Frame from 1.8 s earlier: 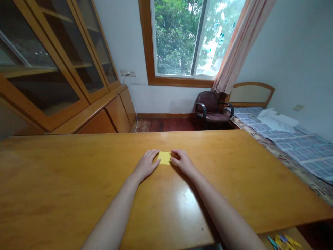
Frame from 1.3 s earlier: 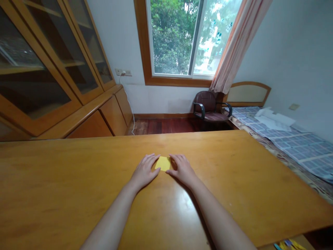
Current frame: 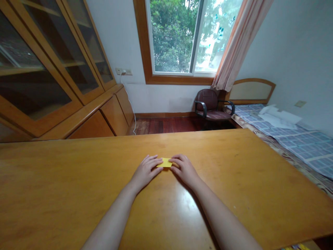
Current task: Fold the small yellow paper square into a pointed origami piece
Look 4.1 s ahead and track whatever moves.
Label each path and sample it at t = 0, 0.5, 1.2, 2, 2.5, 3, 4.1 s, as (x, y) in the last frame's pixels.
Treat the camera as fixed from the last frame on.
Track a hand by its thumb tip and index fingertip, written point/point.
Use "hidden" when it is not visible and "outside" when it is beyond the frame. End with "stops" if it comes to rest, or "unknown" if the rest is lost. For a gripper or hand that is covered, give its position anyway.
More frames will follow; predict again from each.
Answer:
left hand: (162, 168)/(164, 163) (162, 168)/(162, 159) (159, 168)/(162, 165) (162, 168)/(163, 166) (163, 170)/(163, 167) (163, 170)/(161, 162) (165, 167)/(162, 155)

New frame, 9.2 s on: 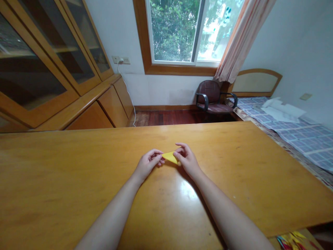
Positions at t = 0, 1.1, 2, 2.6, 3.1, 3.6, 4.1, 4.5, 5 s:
left hand: (163, 156)/(163, 155) (163, 156)/(165, 160) stops
right hand: (175, 153)/(176, 145) (175, 154)/(176, 146) (172, 158)/(173, 148) (172, 157)/(173, 147) (172, 157)/(173, 147) (173, 157)/(173, 147) (173, 157)/(173, 148) (172, 158)/(172, 149) (168, 163)/(169, 148)

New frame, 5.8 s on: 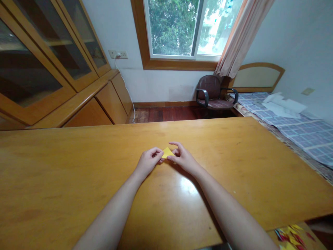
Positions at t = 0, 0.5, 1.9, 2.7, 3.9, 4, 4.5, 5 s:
left hand: (165, 153)/(163, 156) (160, 148)/(159, 151) (164, 153)/(163, 156) (164, 153)/(163, 156) (166, 155)/(165, 160) (165, 154)/(164, 160) (163, 153)/(162, 158) (166, 156)/(165, 161)
right hand: (168, 157)/(169, 144) (173, 150)/(174, 142) (169, 157)/(170, 161) (168, 157)/(169, 161) (174, 150)/(173, 153) (174, 149)/(174, 152) (176, 148)/(175, 151) (173, 150)/(173, 153)

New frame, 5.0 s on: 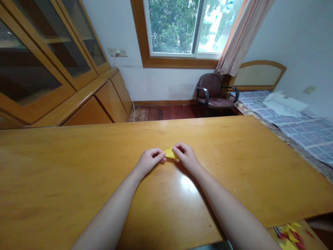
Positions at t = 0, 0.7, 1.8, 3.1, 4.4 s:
left hand: (166, 155)/(165, 160) (166, 155)/(166, 160) (163, 151)/(163, 156) (163, 153)/(165, 158) (164, 152)/(162, 145)
right hand: (173, 149)/(173, 151) (168, 157)/(169, 147) (174, 147)/(173, 143) (174, 148)/(176, 143) (173, 149)/(173, 154)

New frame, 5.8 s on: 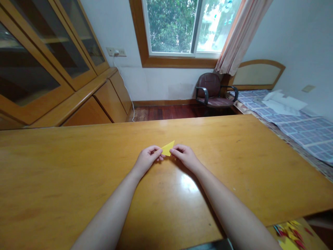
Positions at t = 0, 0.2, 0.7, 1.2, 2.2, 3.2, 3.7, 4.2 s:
small yellow paper: (167, 149) (167, 151) (168, 159) (167, 160) (167, 156) (167, 158) (170, 151) (167, 155)
left hand: (164, 150)/(163, 154) (164, 152)/(163, 155) (166, 157)/(166, 162) (166, 156)/(165, 162) (164, 153)/(163, 158) (163, 155)/(163, 159) (153, 148)/(155, 151) (163, 153)/(163, 155)
right hand: (170, 150)/(171, 155) (172, 148)/(172, 143) (168, 154)/(168, 156) (168, 154)/(168, 157) (171, 151)/(171, 152) (171, 153)/(171, 155) (176, 148)/(177, 150) (171, 152)/(171, 153)

